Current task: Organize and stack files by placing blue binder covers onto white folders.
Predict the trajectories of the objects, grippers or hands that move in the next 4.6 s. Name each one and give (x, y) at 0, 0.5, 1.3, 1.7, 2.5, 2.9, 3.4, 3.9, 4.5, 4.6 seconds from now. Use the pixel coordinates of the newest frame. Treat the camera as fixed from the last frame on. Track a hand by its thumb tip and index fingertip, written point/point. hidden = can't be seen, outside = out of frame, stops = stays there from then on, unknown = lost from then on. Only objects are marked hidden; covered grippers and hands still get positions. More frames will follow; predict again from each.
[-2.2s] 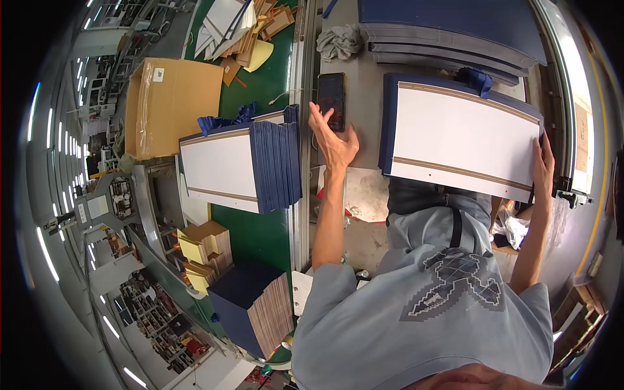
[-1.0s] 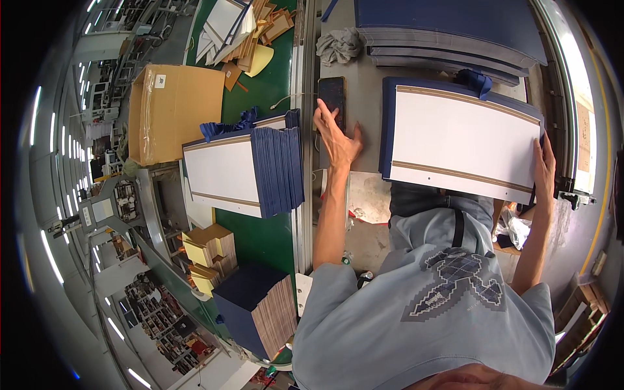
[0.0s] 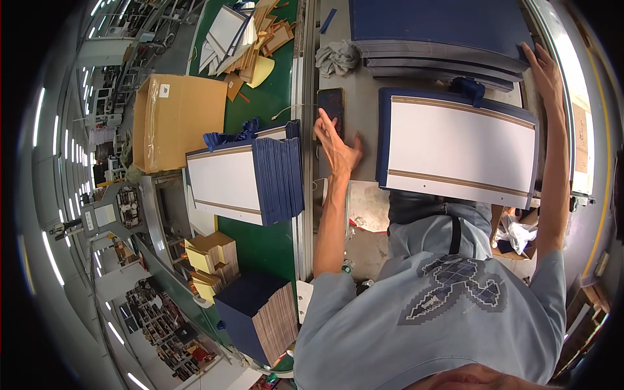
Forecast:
dark blue cover sheet: (446, 16) (448, 15) (422, 3) (458, 15) (601, 143) (575, 130) (572, 125) (537, 138) (475, 159) (462, 170)
left hand: (356, 135)/(317, 109) (357, 135)/(318, 108) (365, 126)/(326, 99) (354, 130)/(330, 102) (547, 112)/(536, 83) (535, 111)/(522, 94) (560, 105)/(544, 65) unknown
right hand: (525, 45)/(536, 45) (525, 37)/(529, 39) (532, 53)/(526, 45) (548, 67)/(536, 55) (618, 186)/(617, 185) (601, 162)/(599, 162) (591, 156)/(596, 152) (573, 128)/(570, 115) (541, 170)/(554, 146) (528, 182)/(536, 156)

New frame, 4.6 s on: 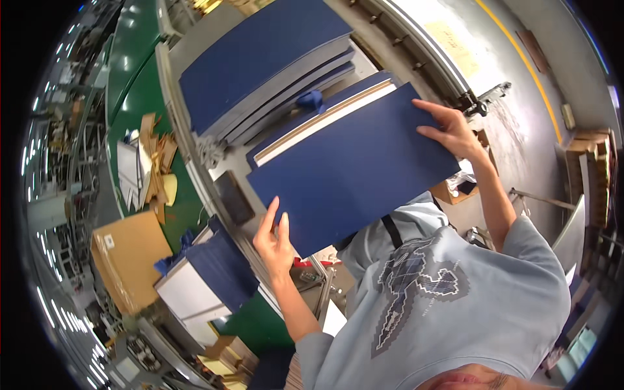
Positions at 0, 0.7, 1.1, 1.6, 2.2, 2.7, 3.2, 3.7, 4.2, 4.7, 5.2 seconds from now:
dark blue cover sheet: (353, 170) (346, 153) (347, 155) (349, 153) (347, 145) (342, 146) stops
left hand: (284, 215)/(274, 197) (277, 199)/(269, 184) (281, 198)/(272, 183) (284, 194)/(276, 178) (289, 188)/(274, 180) (318, 181)/(280, 168) (252, 207)/(212, 214) (258, 198)/(215, 204) (261, 197)/(216, 202) stops
right hand: (421, 130)/(412, 102) (405, 119)/(400, 96) (408, 117)/(403, 95) (411, 113)/(407, 90) (394, 119)/(386, 95) (346, 151)/(336, 130) (349, 149)/(337, 125) unknown

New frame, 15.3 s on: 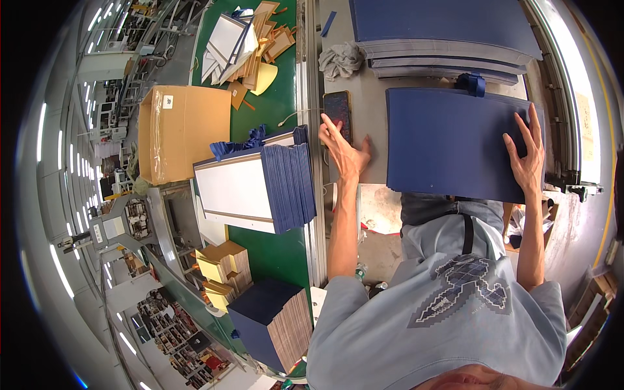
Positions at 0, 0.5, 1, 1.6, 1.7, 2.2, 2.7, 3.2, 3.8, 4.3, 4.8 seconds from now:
left hand: (365, 139)/(320, 115) (353, 140)/(303, 129) (352, 144)/(305, 130) (363, 134)/(310, 122) stops

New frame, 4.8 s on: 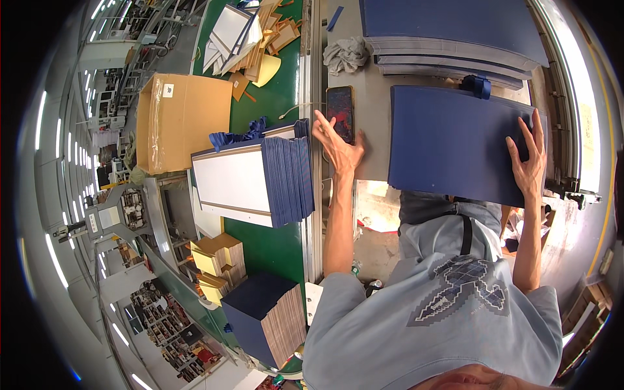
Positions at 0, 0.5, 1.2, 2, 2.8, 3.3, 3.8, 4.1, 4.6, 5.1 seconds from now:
left hand: (366, 127)/(313, 112) (364, 128)/(313, 112) (364, 127)/(313, 111) (364, 126)/(313, 111) (366, 125)/(313, 111) (366, 126)/(313, 111) (368, 125)/(312, 111) (359, 126)/(308, 112) (345, 157)/(303, 144) (278, 190)/(234, 169)

